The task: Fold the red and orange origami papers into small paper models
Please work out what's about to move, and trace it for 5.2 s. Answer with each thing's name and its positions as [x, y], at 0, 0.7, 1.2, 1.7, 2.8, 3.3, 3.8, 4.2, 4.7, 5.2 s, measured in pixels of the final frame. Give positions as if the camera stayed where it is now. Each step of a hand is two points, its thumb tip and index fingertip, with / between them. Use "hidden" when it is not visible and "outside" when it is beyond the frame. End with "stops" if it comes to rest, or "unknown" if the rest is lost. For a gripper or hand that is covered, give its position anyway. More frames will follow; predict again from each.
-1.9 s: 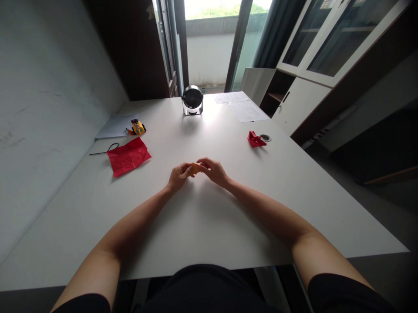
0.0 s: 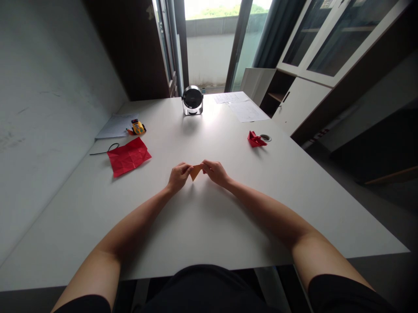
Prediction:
right hand: [202, 164]/[204, 173] [202, 165]/[203, 172] [200, 167]/[199, 171] [202, 165]/[201, 165] [198, 172]/[196, 165] [198, 172]/[199, 168] [198, 174]/[195, 167] [197, 174]/[195, 169] [198, 169]/[198, 171] [198, 171]/[198, 174]

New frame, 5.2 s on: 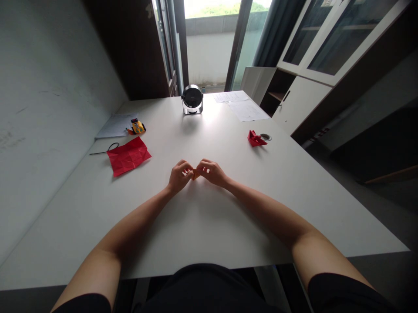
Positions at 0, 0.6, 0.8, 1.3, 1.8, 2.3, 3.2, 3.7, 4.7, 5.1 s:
orange origami paper: [195, 174] [192, 167] [191, 163] [194, 166] [194, 167] [195, 169] [192, 163] stops
left hand: [193, 172]/[193, 173] [182, 161]/[182, 161] [179, 159]/[179, 160] [184, 163]/[184, 162] [191, 167]/[191, 165] [194, 169]/[195, 169] [187, 163]/[188, 163] [184, 160]/[186, 169] [177, 157]/[179, 164] [181, 160]/[183, 162]
right hand: [198, 171]/[198, 173] [204, 166]/[204, 167] [207, 165]/[207, 165] [199, 174]/[197, 164] [198, 169]/[202, 171] [197, 173]/[203, 174] [200, 169]/[204, 172] [202, 163]/[205, 170] stops

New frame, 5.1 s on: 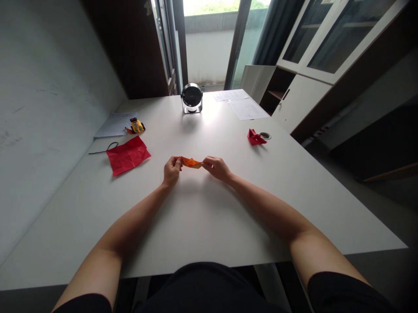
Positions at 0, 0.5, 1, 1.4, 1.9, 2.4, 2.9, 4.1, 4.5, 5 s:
orange origami paper: [191, 163] [203, 152] [243, 141] [246, 140] stops
red origami paper: [128, 156] [128, 156] [128, 156] [128, 156] [128, 156] [127, 155] [168, 152] [197, 166] stops
left hand: [181, 159]/[183, 161] [180, 160]/[180, 156] [181, 161]/[181, 156] [181, 161]/[182, 156] [180, 160]/[182, 157] [151, 157]/[147, 153] [185, 166]/[185, 158] [193, 172]/[189, 156] [189, 169]/[187, 155] [182, 166]/[187, 163]
right hand: [203, 164]/[205, 168] [213, 156]/[213, 159] [247, 144]/[248, 147] [252, 142]/[253, 146] [254, 140]/[252, 146] [243, 142]/[243, 148] [222, 149]/[225, 156] [201, 174]/[199, 158] [202, 173]/[201, 157] [207, 164]/[207, 160]

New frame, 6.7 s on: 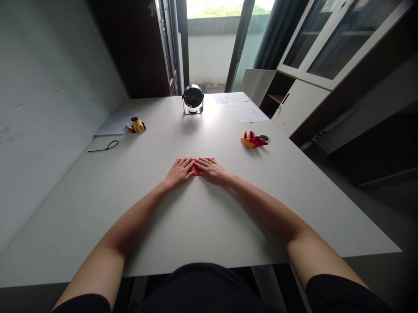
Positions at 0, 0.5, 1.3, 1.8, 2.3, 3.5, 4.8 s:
left hand: [194, 172]/[195, 161] [194, 174]/[199, 164] [197, 179]/[200, 166] [197, 178]/[200, 166] [192, 171]/[199, 169] [189, 168]/[194, 165] [191, 167]/[190, 167]
right hand: [200, 174]/[194, 163] [203, 169]/[201, 158] [211, 160]/[209, 152] [214, 158]/[212, 155] [207, 160]/[203, 162] [207, 164]/[204, 166] [212, 159]/[212, 155]

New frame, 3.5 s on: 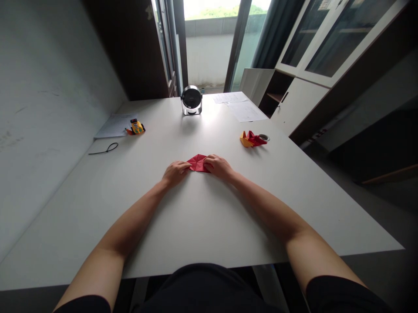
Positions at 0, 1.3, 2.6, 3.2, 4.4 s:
red origami paper: [198, 163] [200, 165] [200, 169] [197, 168] [192, 175]
left hand: [188, 169]/[193, 165] [190, 168]/[189, 168] [192, 172]/[191, 156] [190, 167]/[189, 157] [191, 167]/[191, 168]
right hand: [206, 164]/[203, 166] [211, 159]/[211, 155] [207, 159]/[207, 160] [203, 160]/[200, 157] [197, 170]/[197, 173]

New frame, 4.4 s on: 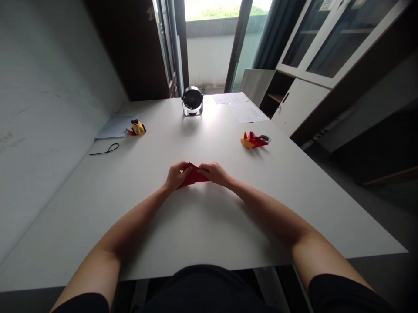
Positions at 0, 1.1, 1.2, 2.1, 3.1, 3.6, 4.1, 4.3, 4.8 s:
red origami paper: [193, 176] [192, 168] [191, 167] [197, 172] [194, 178] [200, 173] [199, 174] [197, 171] [194, 167]
left hand: [192, 168]/[193, 169] [182, 160]/[182, 162] [181, 159]/[181, 161] [187, 161]/[188, 163] [190, 166]/[191, 166] [193, 171]/[194, 162] [195, 176]/[198, 165] [195, 175]/[196, 164] [194, 177]/[191, 159]
right hand: [199, 171]/[198, 174] [207, 159]/[203, 160] [202, 167]/[197, 164] unknown

